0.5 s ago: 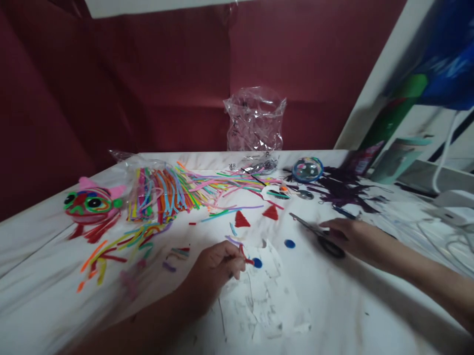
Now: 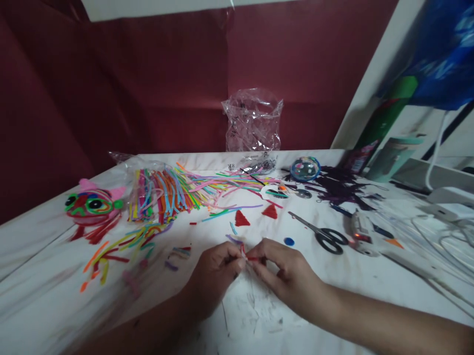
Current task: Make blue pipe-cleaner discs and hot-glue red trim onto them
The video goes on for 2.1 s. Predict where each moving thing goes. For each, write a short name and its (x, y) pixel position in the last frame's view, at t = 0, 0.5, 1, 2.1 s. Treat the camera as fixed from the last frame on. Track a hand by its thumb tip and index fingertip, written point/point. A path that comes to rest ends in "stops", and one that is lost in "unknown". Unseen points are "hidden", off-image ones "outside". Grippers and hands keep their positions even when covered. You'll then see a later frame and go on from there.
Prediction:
white hot glue gun: (361, 233) (361, 233) (361, 233) (388, 225)
left hand: (243, 263)/(240, 270) (242, 263)/(239, 271) (240, 254)/(237, 262) unknown
right hand: (253, 263)/(250, 271) (253, 268)/(248, 279) (361, 205)/(351, 200) (378, 236)/(359, 241)

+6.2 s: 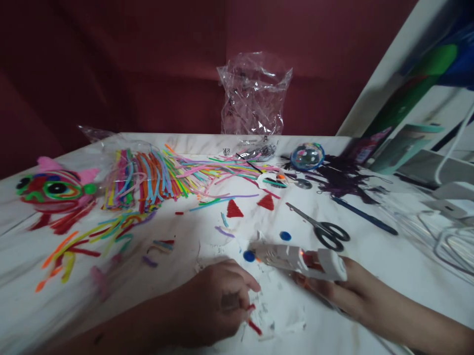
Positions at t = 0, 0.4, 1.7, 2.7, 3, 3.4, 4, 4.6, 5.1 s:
white hot glue gun: (304, 261) (304, 260) (303, 260) (303, 261) (303, 260) (302, 259) (308, 264) (315, 269) (317, 270)
right hand: (306, 283)/(304, 287) (306, 279)/(291, 272) (304, 279)/(290, 272) (304, 280)/(296, 277) (304, 278)/(293, 276) (304, 277)/(297, 278) unknown

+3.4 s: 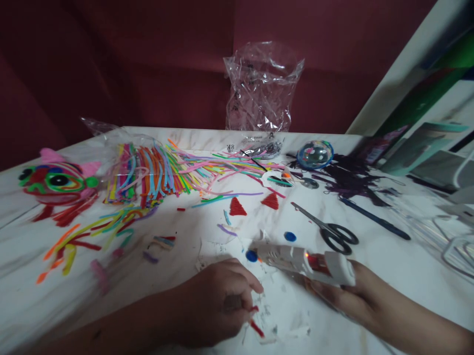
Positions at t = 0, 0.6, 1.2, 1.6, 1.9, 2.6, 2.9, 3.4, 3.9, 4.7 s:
white hot glue gun: (309, 262) (317, 267) (325, 273) (330, 274) (329, 274) (356, 269) (330, 283) (320, 282) (320, 281) (323, 283)

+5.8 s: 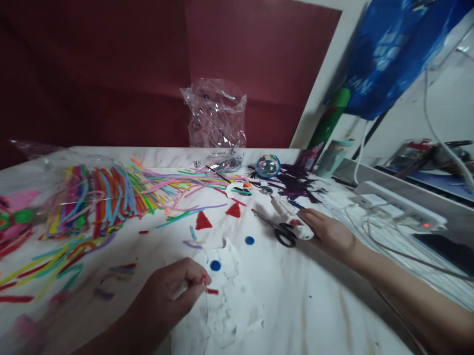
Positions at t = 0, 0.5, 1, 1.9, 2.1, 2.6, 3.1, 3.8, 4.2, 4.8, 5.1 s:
short red pipe-cleaner piece: (208, 288) (197, 267) (200, 299) (218, 336) (221, 324) (205, 292) (212, 322) (207, 320) (208, 312) (224, 268) (221, 264)
left hand: (200, 287)/(198, 297) (191, 269)/(192, 278) (194, 293)/(201, 299) (203, 300)/(204, 310) (201, 308)/(206, 319) (206, 306)/(203, 315) (203, 328)/(202, 334) (199, 297)/(202, 303) (198, 312)/(202, 316) (200, 295)/(205, 288) (198, 308)/(210, 303)
right hand: (300, 230)/(294, 223) (305, 229)/(302, 221) (197, 297)/(205, 313) (228, 343)/(224, 353) (221, 331)/(224, 335) (209, 288)/(211, 286) (215, 317)/(213, 333) (229, 293)/(229, 305) (212, 309)/(210, 324) (225, 268)/(231, 270) (224, 265)/(224, 270)

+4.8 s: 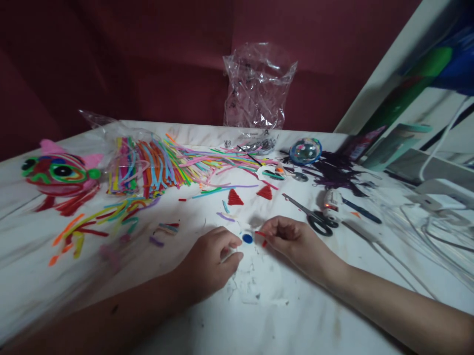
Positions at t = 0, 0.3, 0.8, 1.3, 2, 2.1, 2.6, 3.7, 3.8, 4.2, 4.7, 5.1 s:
left hand: (236, 255)/(241, 251) (234, 266)/(244, 264) (240, 272)/(250, 269) stops
right hand: (261, 238)/(266, 240) (257, 236)/(257, 240) (259, 242)/(253, 240) (255, 242)/(252, 243) (254, 241)/(252, 240) (255, 242)/(251, 239) (254, 243)/(252, 242) (254, 242)/(252, 241) (255, 242)/(252, 241) (254, 242)/(251, 241) (257, 245)/(251, 241) (260, 240)/(258, 240)

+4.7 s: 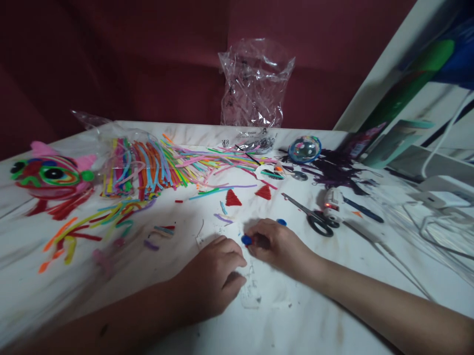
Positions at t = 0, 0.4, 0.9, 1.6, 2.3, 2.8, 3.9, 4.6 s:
left hand: (240, 274)/(248, 272) (239, 276)/(248, 272) (240, 277)/(248, 273) (245, 277)/(248, 275) (228, 244)/(232, 244) (221, 235)/(224, 241) (140, 192)/(144, 181) (266, 328)/(232, 323)

